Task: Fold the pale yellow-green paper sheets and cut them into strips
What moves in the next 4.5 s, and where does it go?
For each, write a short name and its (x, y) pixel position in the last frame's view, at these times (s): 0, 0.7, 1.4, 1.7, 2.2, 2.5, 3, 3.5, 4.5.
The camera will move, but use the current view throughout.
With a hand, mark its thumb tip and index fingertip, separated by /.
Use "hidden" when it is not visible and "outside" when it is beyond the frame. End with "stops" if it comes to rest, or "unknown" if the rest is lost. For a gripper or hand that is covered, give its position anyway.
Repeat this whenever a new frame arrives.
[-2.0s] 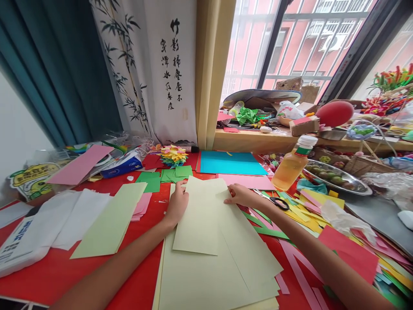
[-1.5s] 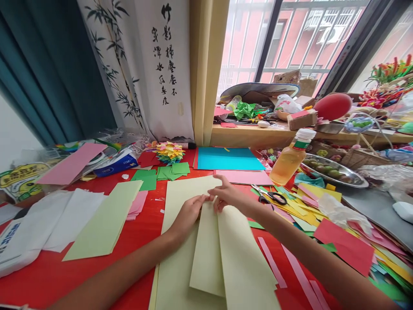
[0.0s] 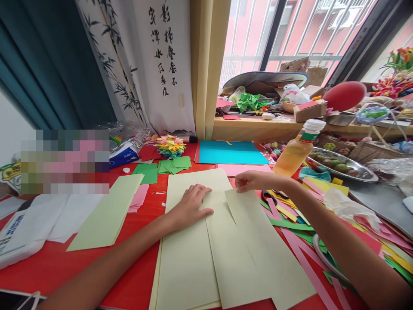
folded pale yellow-green paper sheets: (247, 243) (241, 245) (219, 215) (218, 218) (216, 218) (214, 216) (212, 209) (214, 198) (214, 188)
left hand: (213, 210)/(215, 193) (203, 195)/(209, 193) (188, 175)/(191, 170) (190, 176)/(194, 171) (190, 175)/(193, 171) (187, 174)/(191, 170) (186, 173)/(186, 166) (201, 184)/(199, 189) (202, 185)/(202, 184)
right hand: (239, 192)/(242, 191) (215, 194)/(216, 196) (212, 181)/(207, 181) (213, 182)/(209, 181) (214, 179)/(208, 179) (214, 179)/(207, 179) (215, 179)/(207, 183) (224, 173)/(215, 174) (226, 172)/(218, 172)

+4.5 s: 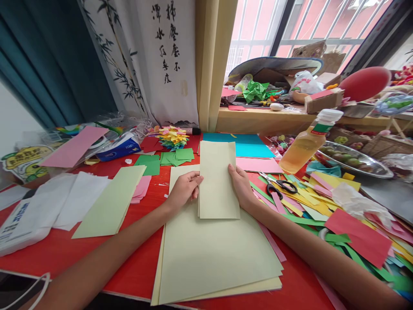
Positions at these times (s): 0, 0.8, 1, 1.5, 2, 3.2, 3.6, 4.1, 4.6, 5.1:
folded pale yellow-green paper sheets: (218, 181) (224, 174) stops
left hand: (205, 177)/(206, 177) (211, 212)/(214, 174) (211, 209)/(214, 176) (211, 206)/(214, 175) (209, 204)/(214, 177) (206, 194)/(213, 184) (204, 193)/(213, 184) (210, 204)/(216, 183) (209, 206)/(216, 178) (209, 205)/(217, 182)
right hand: (231, 164)/(222, 164) (240, 162)/(230, 161) (239, 162)/(230, 162) (239, 161)/(230, 162) (237, 163)/(230, 160) (238, 162)/(228, 163) (237, 162)/(228, 162) (239, 163)/(231, 161) stops

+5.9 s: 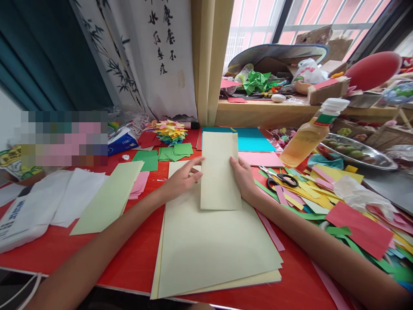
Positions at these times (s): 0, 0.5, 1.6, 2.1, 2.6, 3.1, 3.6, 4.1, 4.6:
folded pale yellow-green paper sheets: (220, 171) (211, 188) (206, 183) (197, 167) (195, 170) (205, 175) (200, 168) stops
black-handled scissors: (278, 177) (278, 177) (278, 177) (278, 177) (278, 177) (278, 177) (278, 177) (272, 176) (291, 164)
left hand: (202, 172)/(207, 158) (184, 156)/(188, 148) (177, 154)/(181, 144) (164, 149)/(166, 140) (166, 149)/(168, 140) (192, 161)/(191, 155) (194, 167)/(195, 165) (193, 168)/(191, 169) (194, 169)/(192, 170)
right hand: (234, 157)/(224, 155) (217, 167)/(209, 167) (217, 169)/(208, 166) (216, 169)/(207, 169) (214, 172)/(204, 171) (216, 168)/(209, 168) (238, 160)/(233, 162) (275, 179)/(277, 178) (300, 165)/(288, 165)

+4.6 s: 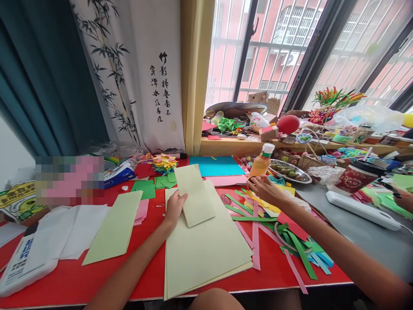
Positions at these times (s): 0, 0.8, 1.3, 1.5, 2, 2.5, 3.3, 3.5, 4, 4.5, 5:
folded pale yellow-green paper sheets: (194, 195) (194, 193) (188, 187) (176, 179) (180, 178) (180, 176) stops
black-handled scissors: (253, 185) (235, 193) (228, 202) (223, 214) (222, 216) (223, 216) (220, 217) stops
left hand: (189, 194)/(187, 195) (190, 194)/(189, 193) (183, 189)/(183, 189) (173, 183)/(173, 181) (176, 184)/(176, 181) (177, 183)/(176, 177) stops
right hand: (257, 186)/(252, 186) (237, 195)/(231, 189) (230, 201)/(223, 203) (225, 216)/(215, 215) (220, 217)/(213, 218) (221, 219)/(214, 218) (217, 219)/(211, 219) stops

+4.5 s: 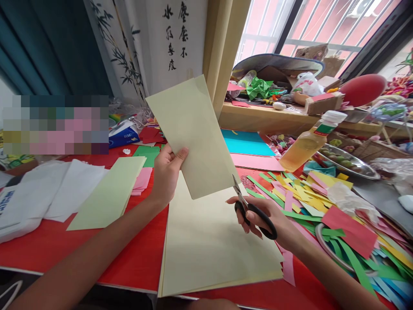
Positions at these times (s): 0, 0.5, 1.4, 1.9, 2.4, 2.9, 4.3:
folded pale yellow-green paper sheets: (193, 136) (192, 134) (195, 139) (195, 139) (199, 143) (199, 143) (205, 151)
left hand: (188, 149)/(187, 138) (188, 148)/(187, 137) (191, 150)/(191, 143) (191, 150)/(191, 143) (194, 154)/(195, 147) (194, 153)/(194, 147) (199, 158)/(200, 151)
right hand: (244, 211)/(229, 205) (241, 210)/(231, 206) (240, 209)/(229, 202) (237, 209)/(231, 206) (239, 205)/(230, 204) (238, 209)/(233, 206) (237, 208)/(247, 220)

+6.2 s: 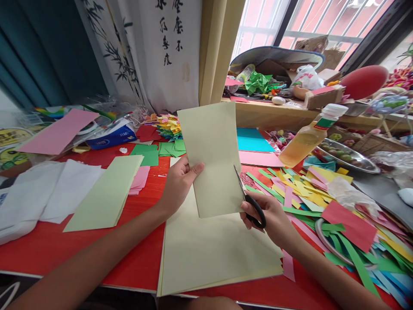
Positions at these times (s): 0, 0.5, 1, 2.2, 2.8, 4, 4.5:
folded pale yellow-green paper sheets: (212, 159) (215, 162) (217, 165) (220, 170) (222, 174) (227, 182) (227, 183)
black-handled scissors: (247, 199) (248, 199) (249, 198) (250, 196) (251, 196) (253, 193) (253, 192)
left hand: (204, 163)/(205, 157) (206, 167)/(207, 163) (208, 168)/(210, 161) (212, 171)/(214, 165) (214, 174)/(215, 168) (219, 180)/(220, 175) (220, 181)/(221, 176)
right hand: (239, 204)/(249, 216) (239, 203)/(250, 213) (239, 204)/(247, 211) (242, 200)/(252, 211) (244, 199)/(253, 211) (247, 196)/(258, 210) (248, 196)/(258, 210)

